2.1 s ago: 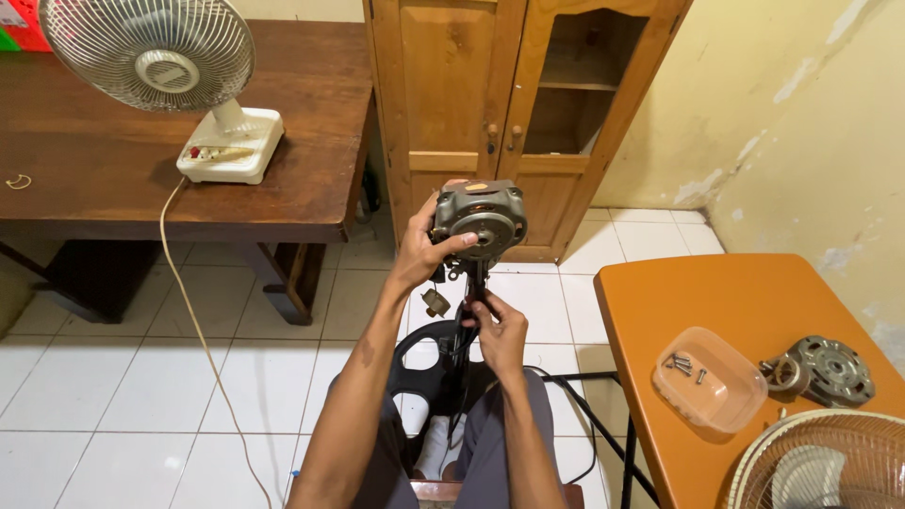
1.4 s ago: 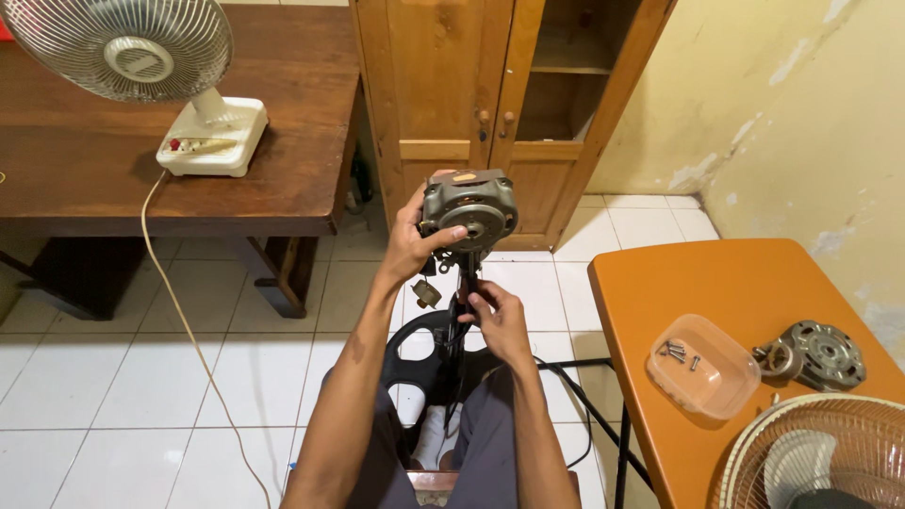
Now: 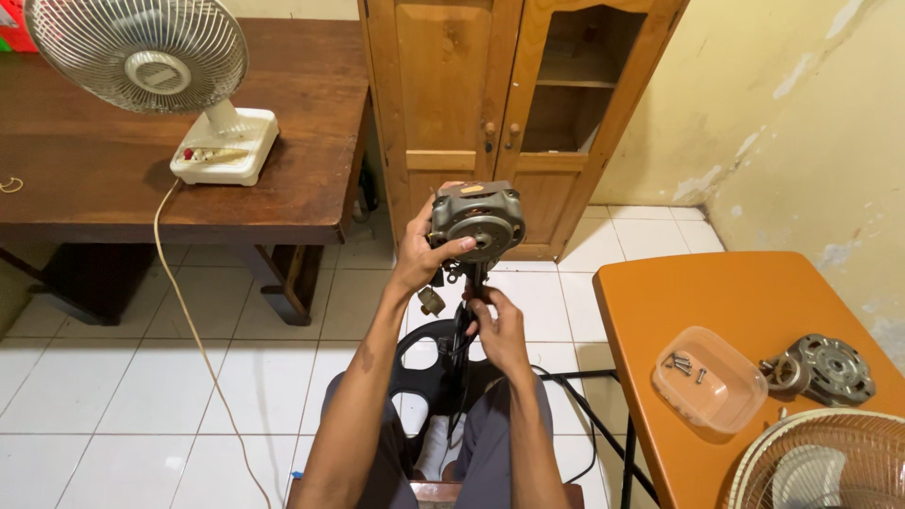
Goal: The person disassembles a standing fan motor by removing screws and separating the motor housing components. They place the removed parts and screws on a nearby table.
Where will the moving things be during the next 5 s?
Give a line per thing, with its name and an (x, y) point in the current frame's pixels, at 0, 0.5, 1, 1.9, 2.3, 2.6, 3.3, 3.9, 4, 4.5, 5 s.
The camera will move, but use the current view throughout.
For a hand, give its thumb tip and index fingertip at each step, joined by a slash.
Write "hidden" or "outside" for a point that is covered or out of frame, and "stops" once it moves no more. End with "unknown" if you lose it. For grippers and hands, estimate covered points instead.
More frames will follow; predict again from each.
right hand: (472, 300)/(467, 291) (465, 296)/(476, 294) (475, 297)/(467, 293) (474, 298)/(478, 293) (474, 297)/(475, 292) (469, 300)/(469, 291) (476, 299)/(471, 290) (476, 297)/(484, 297) (469, 298)/(478, 295) (470, 301)/(480, 299) (467, 297)/(492, 305)

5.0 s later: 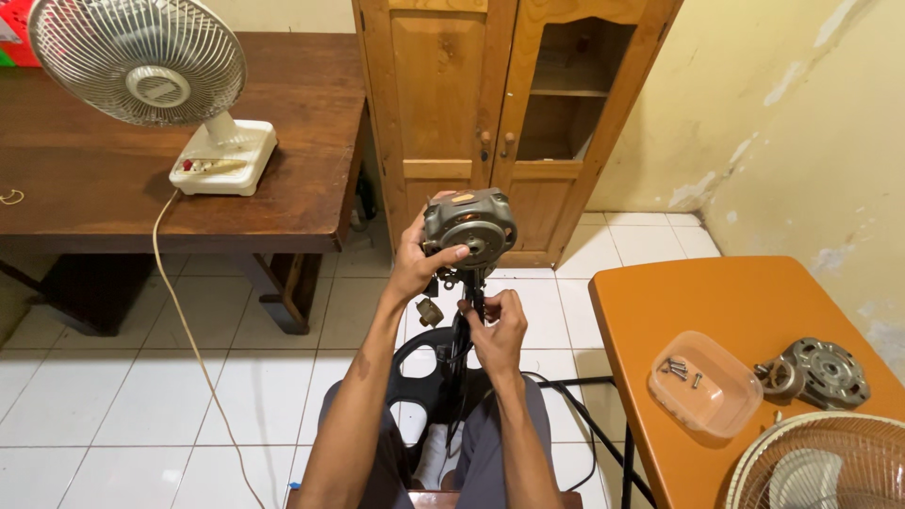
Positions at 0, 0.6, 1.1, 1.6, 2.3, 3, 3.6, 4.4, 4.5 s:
right hand: (463, 302)/(487, 309) (479, 302)/(474, 303) (473, 299)/(470, 302) (468, 303)/(472, 301) (464, 303)/(475, 301) (477, 298)/(478, 306) (480, 300)/(471, 302) (476, 299)/(483, 303) (474, 300)/(480, 301)

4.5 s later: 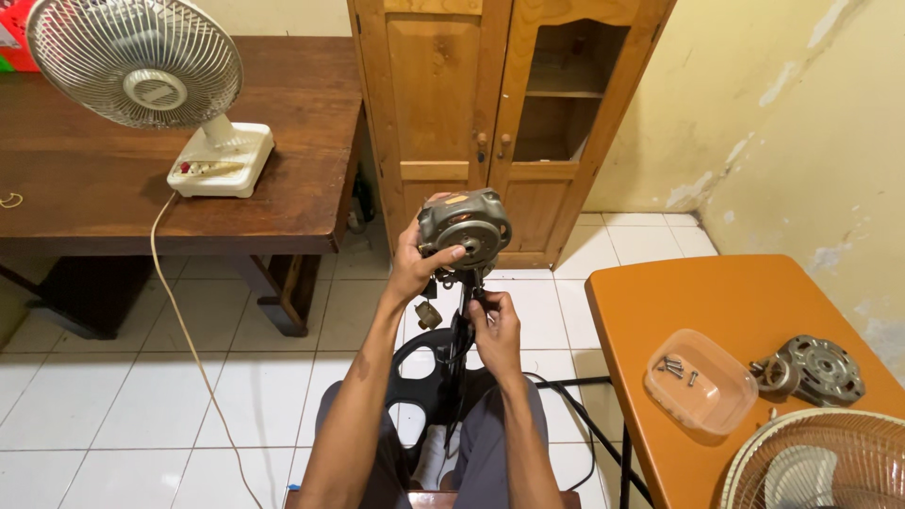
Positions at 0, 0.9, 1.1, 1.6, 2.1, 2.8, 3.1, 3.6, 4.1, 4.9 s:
gray metal motor housing cover: (467, 233) (481, 234) stops
motor stator with copper windings: (457, 198) (477, 199) stops
black-handled screwdriver: (485, 301) (485, 297) (487, 299) (485, 300) (487, 302) (505, 290) (500, 290) (500, 292) (496, 294) (494, 296)
left hand: (462, 251)/(453, 197) (478, 253)/(471, 195) stops
right hand: (472, 301)/(477, 302) (476, 299)/(472, 294) (478, 298)/(475, 296) (472, 295)/(473, 292) (472, 298)/(491, 297) (491, 273)/(485, 282) (489, 274)/(481, 274) stops

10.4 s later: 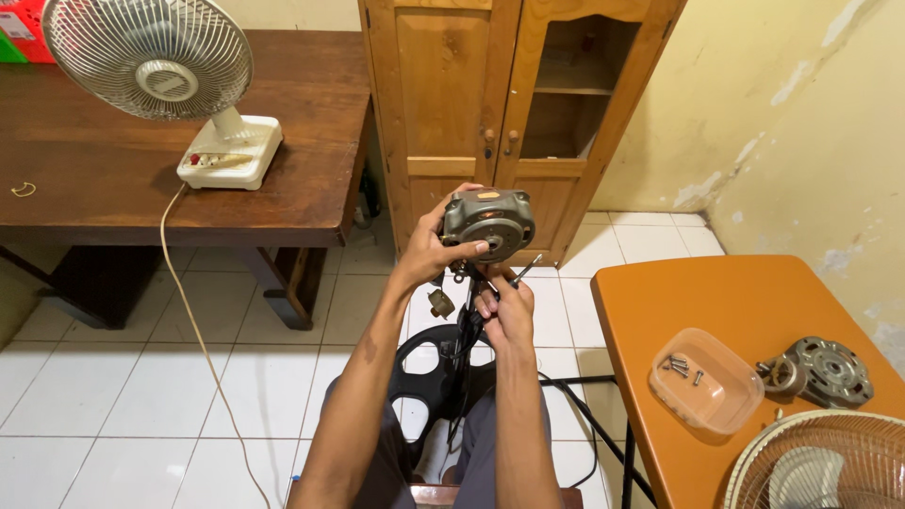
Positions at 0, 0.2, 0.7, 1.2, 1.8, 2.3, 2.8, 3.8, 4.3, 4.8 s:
gray metal motor housing cover: (491, 229) (491, 230) (490, 228) (489, 225) (489, 227) (485, 227) (465, 225) (413, 194) (421, 182) (477, 187)
motor stator with copper windings: (488, 195) (489, 196) (486, 194) (479, 194) (476, 200) (468, 203) (444, 202) hidden hidden hidden
black-handled screwdriver: (515, 281) (516, 286) (519, 290) (534, 289) (531, 285) (523, 278) (515, 273) (491, 247) (498, 252) (521, 249)
left hand: (487, 250)/(483, 190) (486, 251)/(482, 189) (486, 250)/(479, 189) (490, 244)/(472, 190) (494, 248)/(462, 199) (492, 251)/(456, 204) (468, 244)/(438, 202) (398, 203)/(409, 191) (410, 187)/(417, 177) (469, 192)/(468, 162)
right hand: (495, 267)/(489, 264) (493, 273)/(490, 264) (497, 270)/(493, 264) (522, 266)/(516, 259) (510, 261)/(502, 256) (503, 257)/(493, 257) (495, 258)/(483, 256) (466, 241)/(461, 243) (473, 246)/(467, 247) (497, 240)/(491, 237)

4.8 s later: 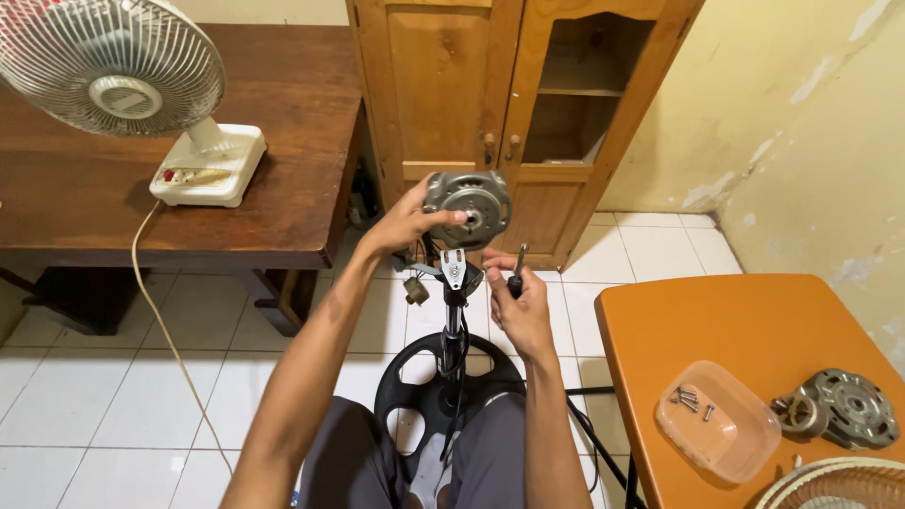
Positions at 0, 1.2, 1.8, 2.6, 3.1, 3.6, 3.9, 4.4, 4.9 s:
gray metal motor housing cover: (470, 211) (616, 255) (640, 326) (629, 356) (622, 343) (624, 369) (616, 367) (611, 369) (616, 374)
motor stator with copper windings: hidden hidden hidden hidden (587, 325) (600, 356) (591, 354) (576, 351) (563, 334)
black-handled screwdriver: (516, 281) (656, 309) (732, 410) (699, 418) (631, 400) (636, 392) (627, 383) (630, 387) (653, 385)
left hand: (460, 218)/(460, 183) (607, 269)/(606, 218) (631, 322)/(636, 306) (619, 348)/(623, 346) (614, 349)/(599, 318) (614, 414)/(594, 335) (592, 399)/(587, 339) (593, 383)/(573, 340) (572, 372)/(550, 326)
right hand: (490, 272)/(484, 267) (645, 286)/(632, 281) (706, 381)/(696, 377) (683, 401)/(686, 395) (592, 380)/(658, 350) (606, 378)/(627, 354) (614, 376)/(607, 360) (615, 383)/(607, 363) (607, 415)/(618, 357)

